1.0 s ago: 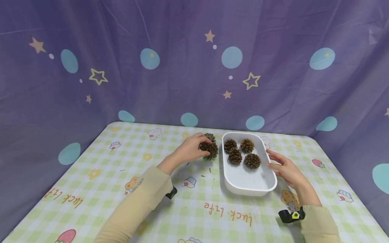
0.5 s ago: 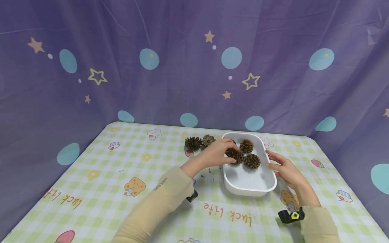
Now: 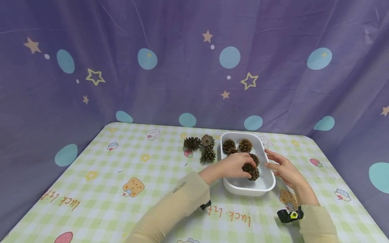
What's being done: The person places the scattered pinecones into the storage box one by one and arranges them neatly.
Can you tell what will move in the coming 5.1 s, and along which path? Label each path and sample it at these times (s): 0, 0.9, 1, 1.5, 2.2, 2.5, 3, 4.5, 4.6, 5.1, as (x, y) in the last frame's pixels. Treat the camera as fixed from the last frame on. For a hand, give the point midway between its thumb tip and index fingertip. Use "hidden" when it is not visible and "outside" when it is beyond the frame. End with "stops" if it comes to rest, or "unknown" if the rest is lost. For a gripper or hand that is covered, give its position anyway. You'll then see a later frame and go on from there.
brown pinecone: (208, 156) (208, 156) (208, 156) (208, 156) (210, 155) (210, 155) (210, 155) (229, 151) (232, 154) (236, 166)
left hand: (249, 172) (250, 168) (250, 168) (247, 165) (216, 151) (211, 154) (211, 156) (230, 152) (233, 154) (236, 166)

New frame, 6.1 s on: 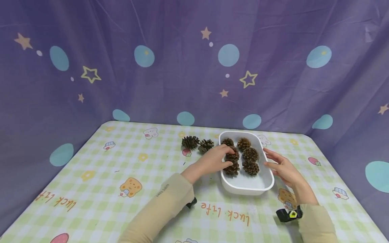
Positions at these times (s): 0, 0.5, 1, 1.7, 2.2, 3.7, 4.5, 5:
large brown pinecone: (190, 142) (190, 142) (190, 142) (187, 138) (183, 139) (220, 148) (249, 171) (252, 178)
left hand: (229, 158) (206, 141) (198, 140) (188, 136) (183, 138) (223, 146) (252, 170) (256, 176)

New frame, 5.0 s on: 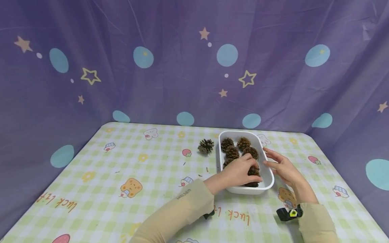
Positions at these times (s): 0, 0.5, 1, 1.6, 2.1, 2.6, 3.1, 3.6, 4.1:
dark spiky pinecone: (206, 146) (206, 146) (206, 146) (206, 146) (207, 145) (208, 145) (207, 143) (209, 144) (216, 146)
left hand: (256, 175) (258, 178) (254, 176) (229, 151) (216, 139) (208, 140) (206, 141) (208, 140) (218, 142)

